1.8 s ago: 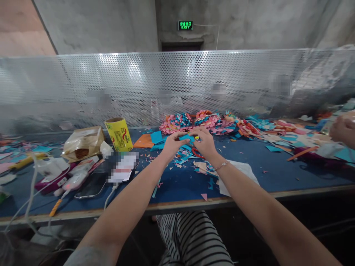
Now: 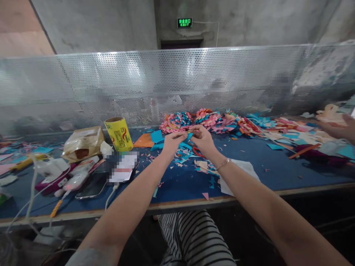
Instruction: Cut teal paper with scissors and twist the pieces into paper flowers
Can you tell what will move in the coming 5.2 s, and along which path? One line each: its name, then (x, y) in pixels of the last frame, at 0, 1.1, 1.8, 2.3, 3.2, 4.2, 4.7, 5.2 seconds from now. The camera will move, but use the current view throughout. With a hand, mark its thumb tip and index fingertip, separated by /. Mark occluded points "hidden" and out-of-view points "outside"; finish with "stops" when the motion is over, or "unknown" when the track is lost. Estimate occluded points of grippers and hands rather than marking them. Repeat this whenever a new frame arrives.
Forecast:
right hand: (188, 137)/(191, 131) (189, 137)/(191, 132) (188, 135)/(190, 131) (187, 135)/(186, 134) (189, 133)/(189, 134) (195, 134)/(188, 131) (192, 136)/(189, 136) (190, 137)/(190, 133)

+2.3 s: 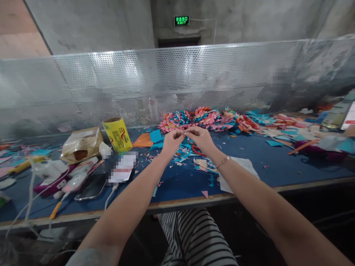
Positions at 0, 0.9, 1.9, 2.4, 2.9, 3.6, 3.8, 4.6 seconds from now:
right hand: (185, 134)/(185, 132) (188, 131)/(187, 132) (193, 132)/(187, 129) (190, 134)/(188, 134) (189, 135)/(188, 132) (186, 135)/(186, 133) stops

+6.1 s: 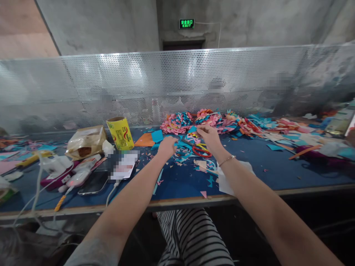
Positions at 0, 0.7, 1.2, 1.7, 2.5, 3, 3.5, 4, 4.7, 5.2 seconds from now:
teal paper piece: (193, 130) (186, 136) (186, 135) (186, 137) (186, 138) (186, 138) (183, 138) (182, 138) (183, 137) (185, 137)
left hand: (177, 146)/(180, 144) (186, 139)/(184, 143) (186, 139)/(187, 143) (187, 139)/(186, 143) (185, 137)/(183, 138) (187, 137)/(183, 139) (185, 136)/(181, 138) (184, 136)/(181, 137) (185, 135)/(182, 137) (185, 135)/(184, 137)
right hand: (197, 129)/(197, 129) (188, 137)/(191, 136) (187, 137)/(188, 138) (186, 140)/(188, 142) (187, 137)/(189, 141) (187, 138)/(188, 139) (187, 139)/(183, 136) (186, 139)/(183, 138) (188, 138)/(185, 140) (186, 136)/(188, 137)

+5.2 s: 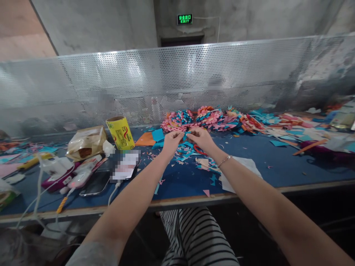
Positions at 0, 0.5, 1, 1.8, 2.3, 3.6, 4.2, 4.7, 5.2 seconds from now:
left hand: (185, 132)/(184, 135) (186, 138)/(185, 140) (188, 138)/(186, 141) (188, 135)/(184, 136) (189, 137)/(186, 138) (188, 138)/(187, 139) (188, 137)/(187, 138) (188, 137)/(188, 140) (190, 137)/(188, 141)
right hand: (186, 134)/(188, 135) (189, 136)/(185, 138) (190, 135)/(185, 131) (189, 134)/(188, 136) (189, 134)/(189, 136) (190, 131)/(193, 127) (190, 133)/(193, 128) (190, 132)/(194, 129) (190, 134)/(193, 131)

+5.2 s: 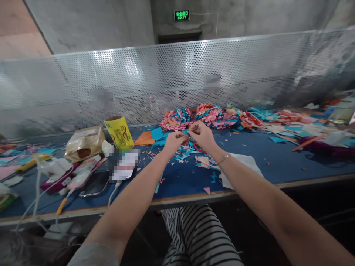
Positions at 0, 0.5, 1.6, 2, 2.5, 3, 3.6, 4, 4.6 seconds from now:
left hand: (189, 136)/(188, 140) (188, 137)/(187, 140) (183, 133)/(181, 137) (183, 141)/(182, 143) (188, 134)/(184, 138) (188, 135)/(183, 137) (188, 138)/(184, 139) (188, 137)/(186, 142) (190, 135)/(185, 141)
right hand: (189, 132)/(192, 130) (187, 132)/(188, 131) (188, 130)/(188, 132) (192, 128)/(190, 129) (188, 134)/(187, 132) (189, 135)/(188, 132) (185, 134)/(187, 136) stops

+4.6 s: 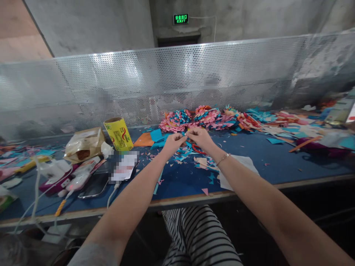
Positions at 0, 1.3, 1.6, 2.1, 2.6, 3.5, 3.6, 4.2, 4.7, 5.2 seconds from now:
left hand: (188, 137)/(184, 142) (183, 135)/(180, 134) (183, 135)/(179, 135) (186, 134)/(180, 136) (186, 134)/(181, 136) (189, 136)/(181, 139) stops

